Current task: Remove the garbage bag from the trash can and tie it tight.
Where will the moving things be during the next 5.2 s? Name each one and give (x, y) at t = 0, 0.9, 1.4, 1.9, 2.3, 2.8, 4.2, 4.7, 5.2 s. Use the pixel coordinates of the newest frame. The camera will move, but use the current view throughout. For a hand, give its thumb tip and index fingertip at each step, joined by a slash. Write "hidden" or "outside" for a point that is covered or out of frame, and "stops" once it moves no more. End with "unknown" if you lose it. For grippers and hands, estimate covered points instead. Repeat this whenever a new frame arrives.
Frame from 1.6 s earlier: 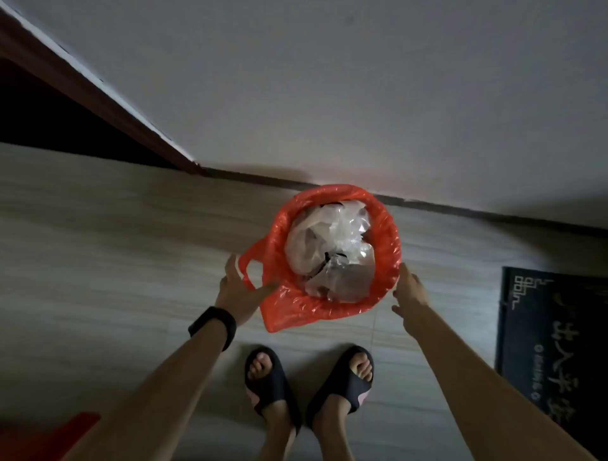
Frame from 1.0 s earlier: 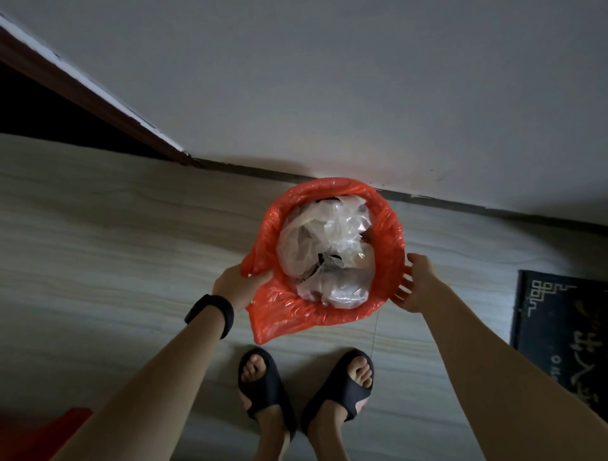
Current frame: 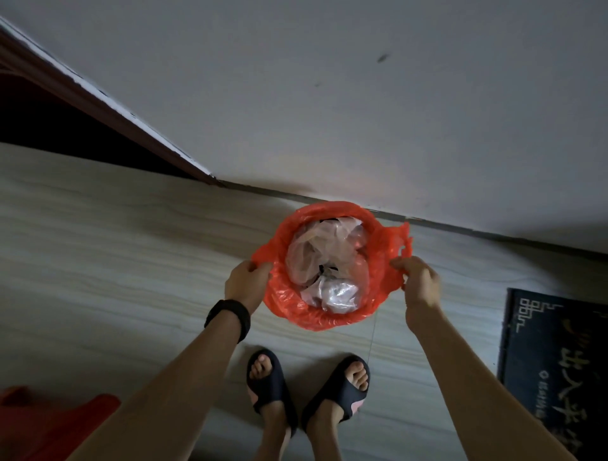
red plastic garbage bag: (330, 265) (330, 266) (331, 261) (329, 264) (337, 269) (346, 271) (340, 289) (356, 290) (375, 271)
left hand: (269, 265)/(268, 277) (276, 238)/(282, 245) (296, 245)/(305, 254) (341, 303)/(339, 309) (303, 303)/(289, 252) (327, 314)/(342, 291) (315, 303)/(310, 298) (286, 303)/(277, 294) (303, 299)/(303, 291)
right hand: (397, 267)/(395, 263) (395, 229)/(384, 235) (375, 248)/(372, 260) (344, 315)/(332, 321) (364, 315)/(370, 321) (395, 297)/(397, 305) (344, 292)/(362, 323) (504, 236)/(504, 259) (511, 182)/(525, 233)

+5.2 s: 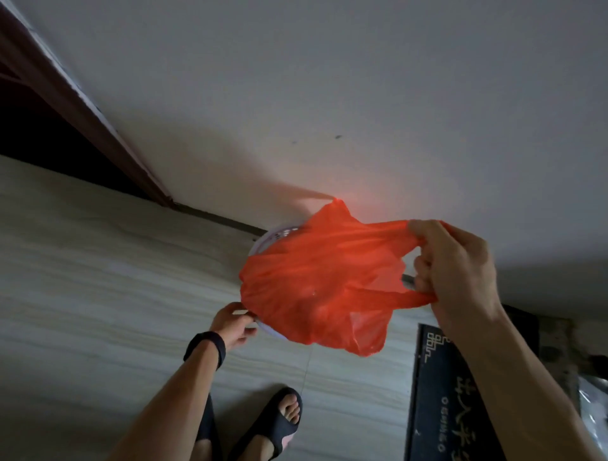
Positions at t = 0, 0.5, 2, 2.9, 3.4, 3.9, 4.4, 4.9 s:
red plastic garbage bag: (321, 282) (314, 299) (22, 281) (76, 344) (93, 343) (109, 337) (118, 329) (114, 333)
left hand: (250, 319)/(251, 311) (239, 318)/(237, 307) (73, 312)/(47, 251) (123, 296)/(86, 257) (75, 282)/(65, 292) (85, 310)/(31, 285) (65, 293)/(76, 298) (90, 298)/(87, 288)
right hand: (408, 221)/(413, 249) (441, 243)/(448, 271) outside (71, 273)/(81, 279) (99, 296)/(104, 291) (102, 279)/(107, 297) (85, 292)/(98, 287) (92, 298)/(86, 301)

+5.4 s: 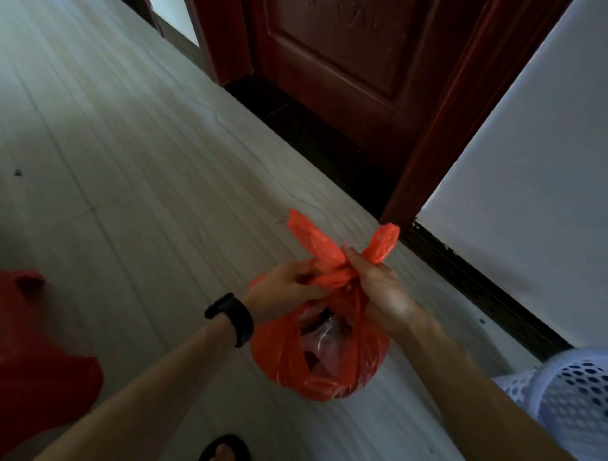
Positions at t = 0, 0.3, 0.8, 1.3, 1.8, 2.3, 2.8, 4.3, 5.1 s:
red plastic garbage bag: (320, 338) (320, 331) (314, 329) (316, 344) (326, 330) (323, 332) (323, 325) (325, 333) (329, 349)
left hand: (331, 289)/(333, 286) (317, 272)/(310, 275) (318, 239)/(327, 259) (318, 250)/(321, 262) (293, 238)/(309, 247) (247, 269)/(247, 297) (287, 282)/(292, 283) (303, 269)/(306, 283) (289, 307)/(298, 303)
right hand: (336, 242)/(327, 265) (325, 281)/(325, 275) (329, 265)/(332, 257) (317, 266)/(316, 259) (389, 269)/(386, 303) (424, 327)/(410, 349) (360, 329)/(357, 311) (349, 301)/(336, 310) (360, 340)/(349, 342)

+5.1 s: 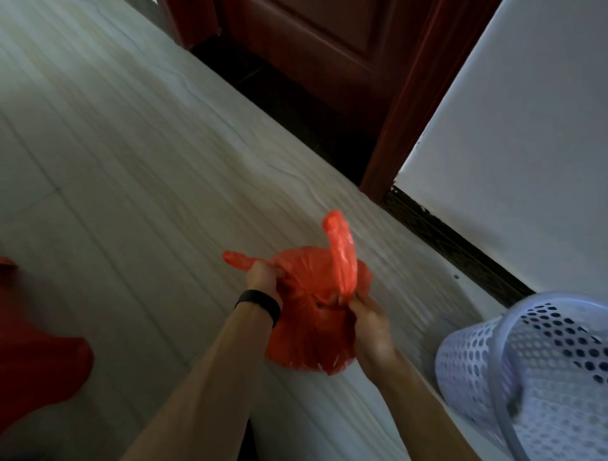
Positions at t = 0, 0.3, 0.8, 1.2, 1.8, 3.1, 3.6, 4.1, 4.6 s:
left hand: (273, 274)/(282, 269) (290, 247)/(303, 262) (313, 264)/(313, 280) (327, 267)/(323, 270) (332, 271)/(331, 268) (329, 265)/(324, 277) (327, 274)/(330, 278) (315, 262)/(312, 264) (274, 284)/(285, 271)
right hand: (342, 298)/(332, 301) (355, 262)/(338, 276) (344, 249)/(328, 263) (340, 274)/(333, 279) (341, 249)/(340, 265) (337, 266)/(340, 272) (336, 273)/(340, 274) (339, 263)/(338, 269) (361, 286)/(364, 294)

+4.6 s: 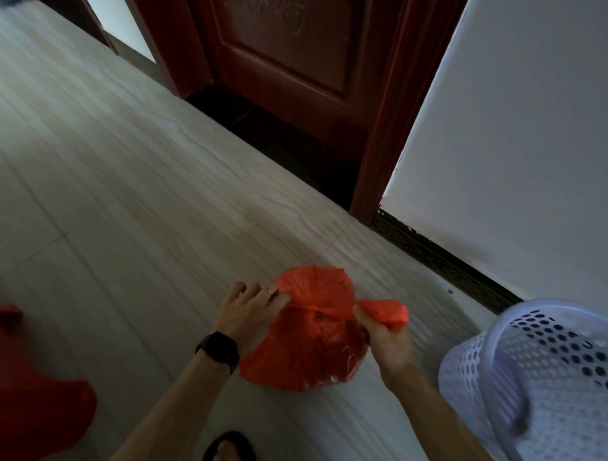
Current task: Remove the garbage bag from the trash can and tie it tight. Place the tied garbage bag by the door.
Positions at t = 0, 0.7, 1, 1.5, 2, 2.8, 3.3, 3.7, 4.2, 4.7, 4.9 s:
red plastic garbage bag: (307, 330) (304, 323) (305, 318) (296, 301) hidden hidden hidden hidden hidden outside outside
left hand: (272, 313)/(281, 300) (324, 315)/(327, 291) (317, 319)/(325, 298) (328, 317)/(317, 298) unknown
right hand: (353, 309)/(357, 317) (362, 299)/(354, 316) (374, 292)/(365, 304) (335, 274)/(328, 287) unknown

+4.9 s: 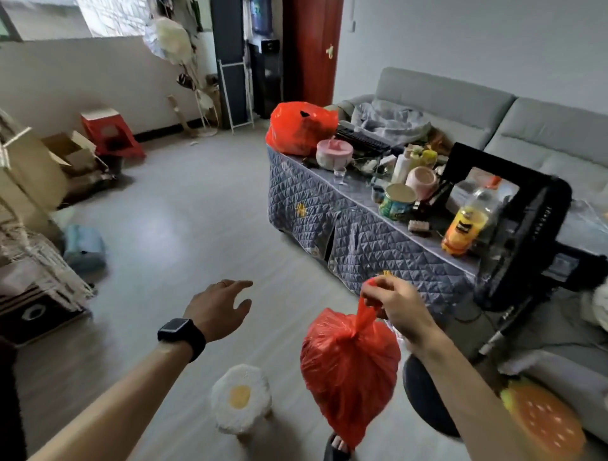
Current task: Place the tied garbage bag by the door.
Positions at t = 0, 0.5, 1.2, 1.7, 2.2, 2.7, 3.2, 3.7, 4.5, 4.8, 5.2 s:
red plastic garbage bag: (350, 371) (301, 203) (238, 128) (219, 100) (238, 73) (264, 65) (279, 61) (312, 64) (339, 80) (343, 93) (345, 101)
left hand: (251, 296)/(252, 278) (226, 208)/(221, 201) (186, 128)/(182, 126) (184, 98)/(182, 99) (225, 66)/(226, 67) (247, 57)/(248, 59) (273, 55)/(275, 57) (305, 55)/(306, 58) (337, 68)/(341, 67) (340, 80)/(346, 75) (342, 83)/(347, 77)
right hand: (361, 288)/(360, 295) (292, 167)/(296, 175) (236, 107)/(236, 111) (226, 87)/(226, 90) (246, 59)/(245, 62) (270, 55)/(269, 58) (292, 54)/(290, 56) (319, 59)/(318, 62) (345, 78)/(344, 79) (347, 91)/(346, 95) (348, 101)/(348, 101)

